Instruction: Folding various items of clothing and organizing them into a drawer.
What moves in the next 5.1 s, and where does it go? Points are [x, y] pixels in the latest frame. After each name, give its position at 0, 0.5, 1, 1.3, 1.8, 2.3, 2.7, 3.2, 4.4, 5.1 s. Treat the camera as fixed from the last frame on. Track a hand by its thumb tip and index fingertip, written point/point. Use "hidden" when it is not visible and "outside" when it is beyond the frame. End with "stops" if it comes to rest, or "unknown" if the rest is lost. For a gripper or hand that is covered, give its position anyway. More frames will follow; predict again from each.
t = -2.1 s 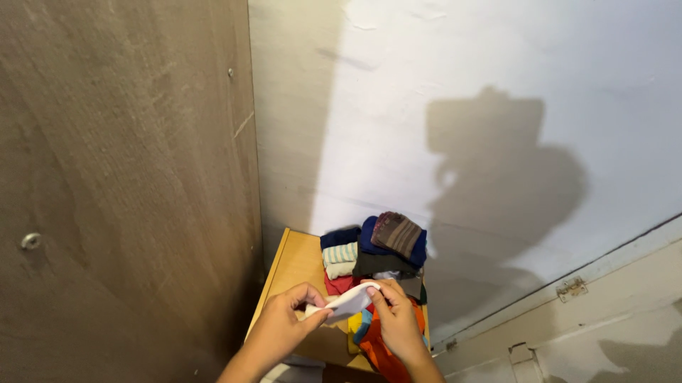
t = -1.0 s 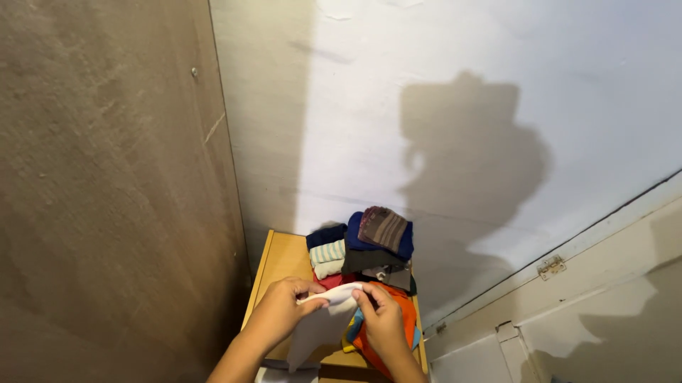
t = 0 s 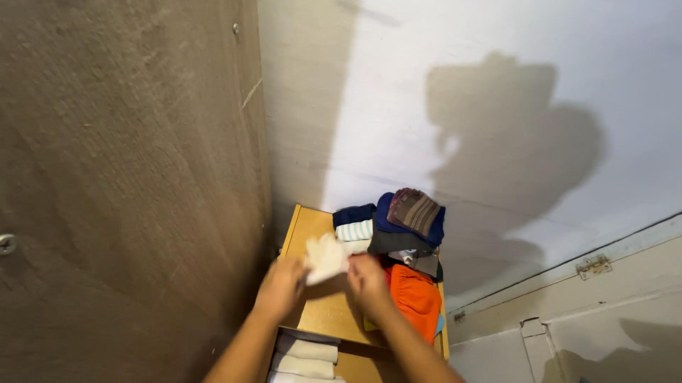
cream-white garment: [326, 261] [318, 301] [321, 301] [319, 299] [319, 297] [319, 298] [322, 297] [322, 296] [320, 296] [323, 308]
left hand: [301, 282]/[309, 270] [292, 343]/[304, 326] [301, 324]/[299, 322] [302, 322]/[298, 313] [311, 334]/[312, 326] [312, 324]/[312, 320] [313, 319]/[310, 317] [313, 318]/[313, 316] [320, 323]/[323, 314] [319, 320]/[319, 315]
right hand: [350, 270]/[352, 265] [345, 343]/[342, 336] [343, 331]/[347, 330] [341, 329]/[349, 322] [334, 335]/[333, 323] [344, 326]/[336, 315] [344, 318]/[344, 312] [336, 339]/[331, 316] [337, 331]/[329, 308] [336, 330]/[330, 313]

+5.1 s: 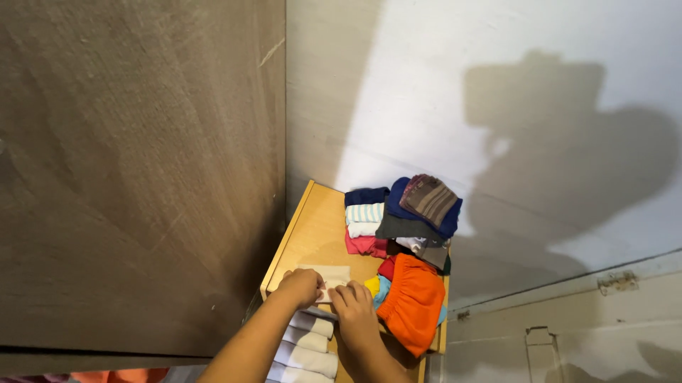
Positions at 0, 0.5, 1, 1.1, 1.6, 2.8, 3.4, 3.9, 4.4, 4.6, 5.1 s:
cream-white garment: [325, 283] [323, 284] [327, 282] [328, 282] [327, 281] [295, 303] [308, 322] [312, 321] [315, 321] stops
left hand: [320, 294]/[321, 290] [319, 301]/[321, 293] [326, 287]/[323, 285] [325, 286]/[321, 278] [318, 283]/[322, 276] [301, 301]/[308, 308] [302, 316]/[307, 318] [295, 308]/[294, 298] [320, 331]/[309, 300] [321, 329]/[306, 297] [323, 334]/[308, 303]
right hand: [335, 305]/[331, 288] [336, 302]/[330, 290] [331, 306]/[330, 287] [332, 307]/[330, 285] [336, 285]/[332, 274] [308, 324]/[311, 299] [322, 330]/[324, 320] [321, 311]/[324, 305] [329, 307]/[334, 300] [328, 308]/[332, 304] [332, 325]/[345, 326]

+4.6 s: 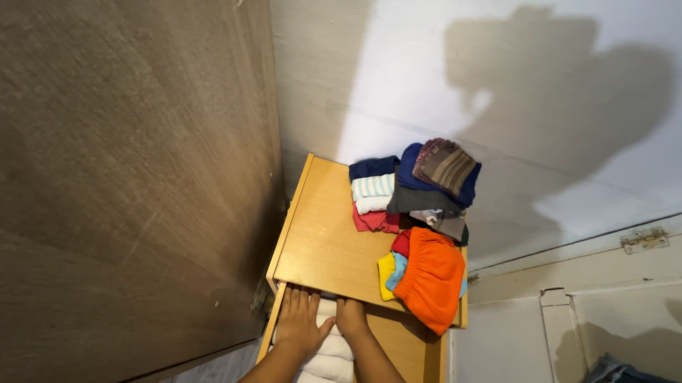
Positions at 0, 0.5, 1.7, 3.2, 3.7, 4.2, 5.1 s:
cream-white garment: [325, 307] [331, 308] [329, 332] hidden hidden hidden hidden
left hand: [335, 317]/[315, 285] [337, 322]/[318, 290] [356, 288]/[353, 281] [347, 264]/[335, 225] [340, 263]/[331, 225] [333, 268]/[324, 231] [336, 266]/[324, 232]
right hand: [339, 291]/[341, 286] [345, 310]/[358, 309] [411, 281]/[419, 266] [416, 274]/[427, 264] [423, 272]/[422, 273] [407, 272]/[424, 270] [419, 277]/[422, 260]

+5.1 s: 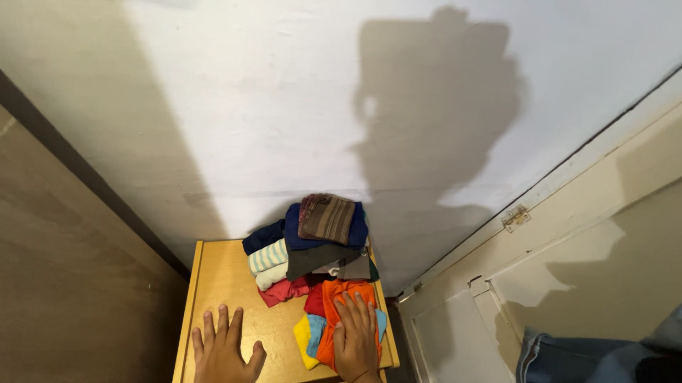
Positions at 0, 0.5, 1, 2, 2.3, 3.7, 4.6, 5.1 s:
orange underwear: [347, 313] [347, 313] [347, 313] [343, 316] [345, 311] [315, 369] outside [238, 353]
left hand: [257, 343]/[235, 309] [257, 343]/[237, 306] [256, 343]/[235, 311] [256, 339]/[236, 302] [270, 332]/[247, 301] outside/[255, 365] outside [132, 377]/[136, 352]
right hand: [339, 323]/[339, 303] [340, 325]/[343, 322] [337, 326]/[340, 322] [336, 315]/[343, 312] [350, 301]/[354, 297] [376, 364]/[346, 339] [386, 341]/[369, 323] [319, 329]/[314, 309]

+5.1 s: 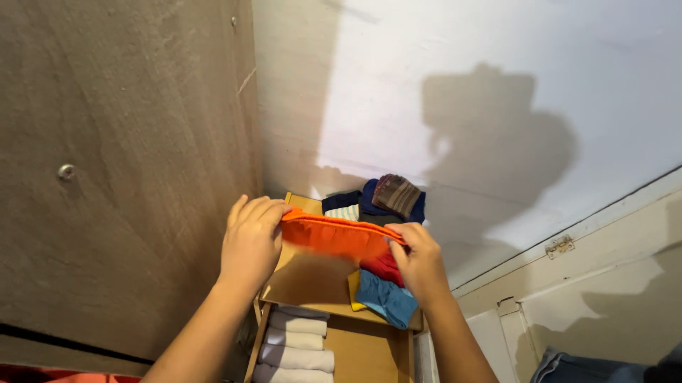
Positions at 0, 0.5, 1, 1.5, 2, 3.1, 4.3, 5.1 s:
orange underwear: [339, 236] [316, 283] [316, 283] [331, 254] [313, 281] [308, 261] [330, 277] [333, 286]
left hand: [279, 227]/[286, 213] [267, 319]/[273, 305] [261, 284]/[270, 284] [268, 231]/[274, 233] [255, 290]/[257, 286] [306, 284]/[310, 287] [308, 262]/[320, 264] [316, 275]/[327, 282]
right hand: [388, 245]/[387, 232] [368, 321]/[359, 310] [371, 305]/[370, 296] [388, 250]/[380, 248] [365, 313]/[366, 306] [318, 260]/[317, 245] [338, 248]/[330, 246] [353, 274]/[342, 272]

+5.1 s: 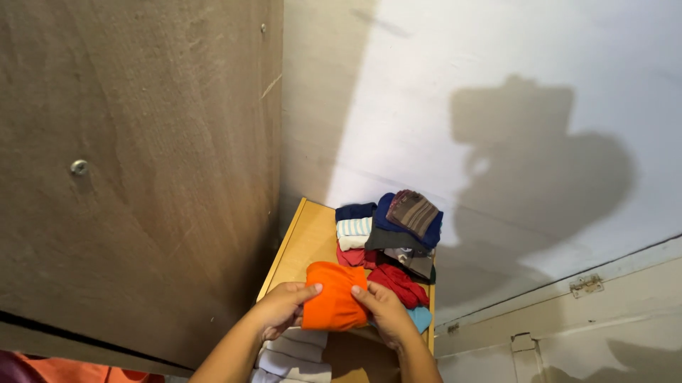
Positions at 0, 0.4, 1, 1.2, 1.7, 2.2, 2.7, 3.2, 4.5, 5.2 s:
orange underwear: [335, 297] [328, 279] [320, 299] [319, 302] [318, 301] [316, 303] [318, 313] [326, 211] [318, 270] [319, 260]
left hand: [318, 284]/[329, 292] [317, 249]/[324, 251] [290, 316]/[294, 315] [285, 318]/[290, 317] [287, 319]/[297, 310] [281, 318]/[293, 311] [298, 295]/[307, 294] [305, 232]/[308, 225] [296, 284]/[294, 282] [305, 292]/[308, 265]
right hand: [356, 287]/[345, 284] [348, 264]/[344, 252] [337, 312]/[332, 307] [334, 333]/[323, 313] [329, 341]/[322, 321] [332, 339]/[329, 321] [346, 309]/[337, 310] [343, 244]/[345, 228] [333, 280]/[336, 277] [316, 301]/[320, 281]

